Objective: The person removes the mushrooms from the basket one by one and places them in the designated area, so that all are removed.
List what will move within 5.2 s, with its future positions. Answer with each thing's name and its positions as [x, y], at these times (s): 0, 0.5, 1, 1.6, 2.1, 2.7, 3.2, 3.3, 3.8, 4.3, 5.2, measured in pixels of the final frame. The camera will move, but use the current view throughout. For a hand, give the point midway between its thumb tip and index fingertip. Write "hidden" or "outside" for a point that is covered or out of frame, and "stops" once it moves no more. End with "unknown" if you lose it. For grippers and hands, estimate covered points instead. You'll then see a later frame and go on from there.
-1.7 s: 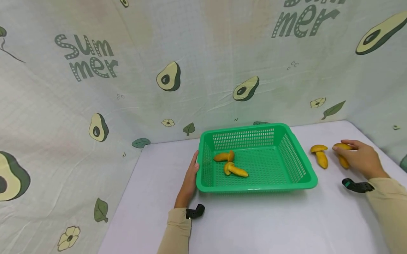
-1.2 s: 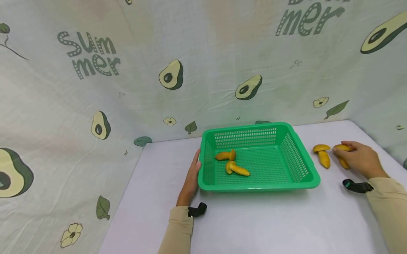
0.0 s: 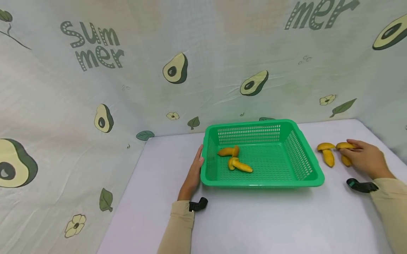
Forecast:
right hand: [353, 146] [353, 145] [359, 145] [368, 147] [361, 138] [335, 132] [314, 128] [310, 128] [292, 128] [271, 133] [243, 148]

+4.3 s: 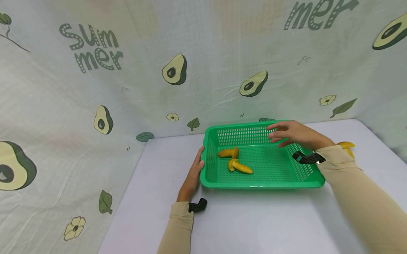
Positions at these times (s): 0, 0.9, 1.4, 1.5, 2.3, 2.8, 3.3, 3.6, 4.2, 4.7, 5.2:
yellow toy mushroom: [240, 167] [240, 167] [240, 167] [240, 167] [240, 167] [240, 168] [239, 168] [240, 168] [240, 164] [239, 159] [243, 150]
right hand: [271, 133] [243, 149] [239, 161] [238, 162] [238, 165] [239, 166] [238, 166] [239, 167] [239, 163] [238, 157] [243, 147]

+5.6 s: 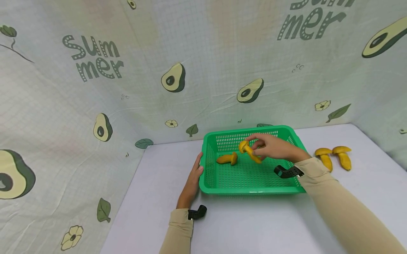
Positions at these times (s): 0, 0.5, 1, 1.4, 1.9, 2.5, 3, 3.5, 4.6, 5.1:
yellow toy mushroom: [249, 151] [261, 151] [275, 155] [280, 155] [287, 152] [299, 149] [312, 150] [322, 155] [332, 165] [336, 169]
right hand: [251, 148] [265, 148] [279, 150] [287, 150] [294, 147] [308, 145] [322, 145] [331, 150] [340, 160] [345, 164]

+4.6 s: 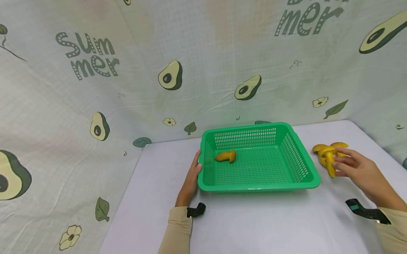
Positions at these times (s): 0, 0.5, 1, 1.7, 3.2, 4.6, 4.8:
yellow toy mushroom: [329, 161] [333, 165] [335, 170] [335, 174] [335, 176] [332, 174] [332, 174]
right hand: [337, 156] [343, 160] [344, 166] [343, 170] [343, 173] [349, 169] [352, 168]

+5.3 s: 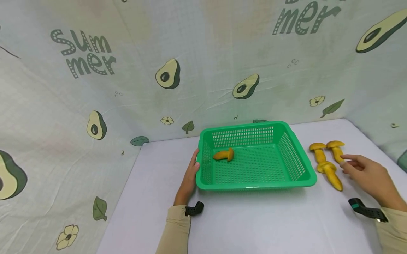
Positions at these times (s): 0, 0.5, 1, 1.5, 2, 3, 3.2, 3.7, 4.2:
right hand: [350, 162] [334, 153] [322, 144] [298, 135] [277, 132] [243, 133] [240, 135] [234, 144] [231, 150]

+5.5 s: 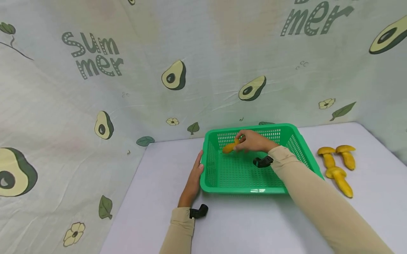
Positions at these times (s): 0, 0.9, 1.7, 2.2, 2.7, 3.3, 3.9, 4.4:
darker yellow toy mushroom: [232, 146] [239, 141] [257, 133] [270, 126] [285, 126] [307, 131] [322, 141] [333, 149]
right hand: [237, 145] [239, 136] [255, 122] [271, 113] [289, 112] [311, 116] [326, 127] [343, 135]

